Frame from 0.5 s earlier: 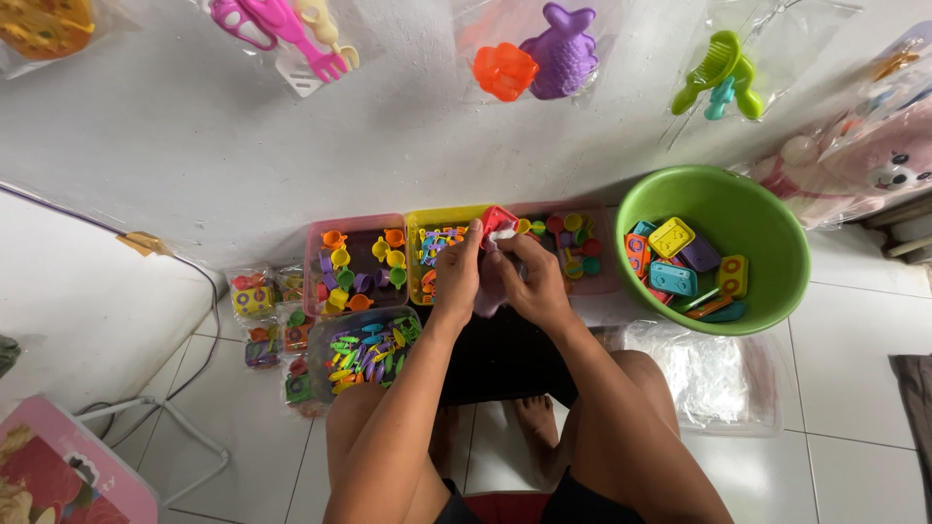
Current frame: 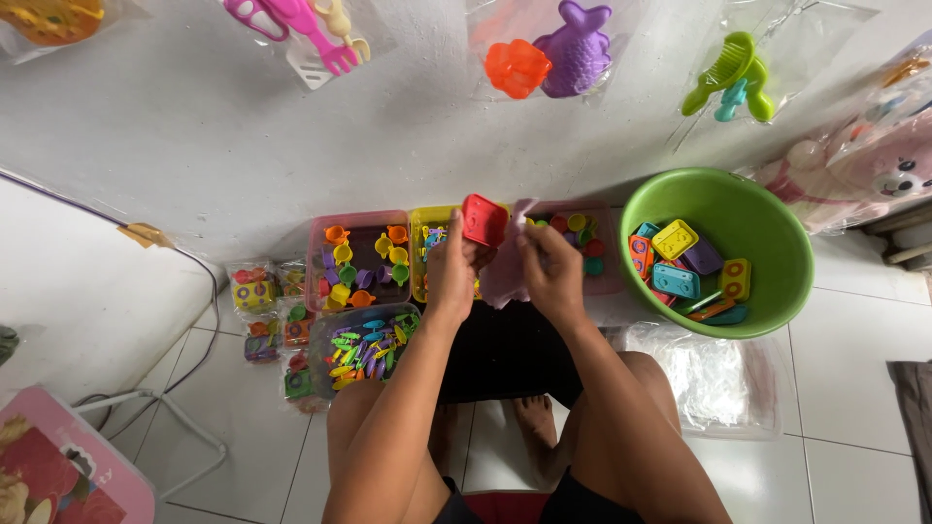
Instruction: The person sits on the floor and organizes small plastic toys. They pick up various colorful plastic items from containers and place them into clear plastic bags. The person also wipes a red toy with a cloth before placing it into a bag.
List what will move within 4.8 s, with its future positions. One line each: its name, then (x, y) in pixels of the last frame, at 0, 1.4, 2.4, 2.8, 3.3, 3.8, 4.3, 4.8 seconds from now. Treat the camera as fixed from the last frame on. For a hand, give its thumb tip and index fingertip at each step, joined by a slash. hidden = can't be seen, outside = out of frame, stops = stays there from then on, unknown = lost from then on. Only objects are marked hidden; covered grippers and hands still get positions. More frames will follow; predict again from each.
red plastic toy stove: (485, 221) (479, 221) (490, 227) (489, 237) (489, 228) (487, 237) (480, 241) (476, 240)
left hand: (458, 212)/(486, 224) (459, 221)/(480, 233) (482, 217)/(482, 266) (483, 219)/(482, 269) (470, 212)/(490, 223) (475, 211)/(492, 219) (458, 209)/(486, 218) (454, 211)/(484, 217)
right hand: (518, 240)/(512, 236) (504, 258)/(487, 242) (504, 251)/(492, 241) (510, 244)/(499, 227) (519, 243)/(507, 228) (513, 249)/(499, 234) (524, 243)/(511, 229) (508, 265)/(493, 256)

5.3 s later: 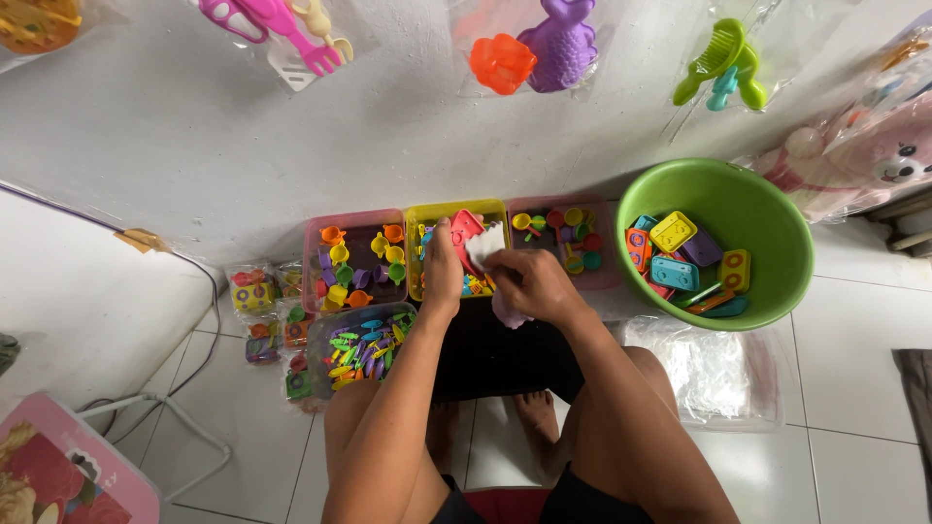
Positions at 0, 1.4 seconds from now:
red plastic toy stove: (467, 239) (492, 226)
lilac wiping cloth: (499, 275) (508, 294)
left hand: (450, 212)/(479, 210) (484, 224)/(497, 201)
right hand: (498, 277)/(486, 271) (519, 246)/(510, 237)

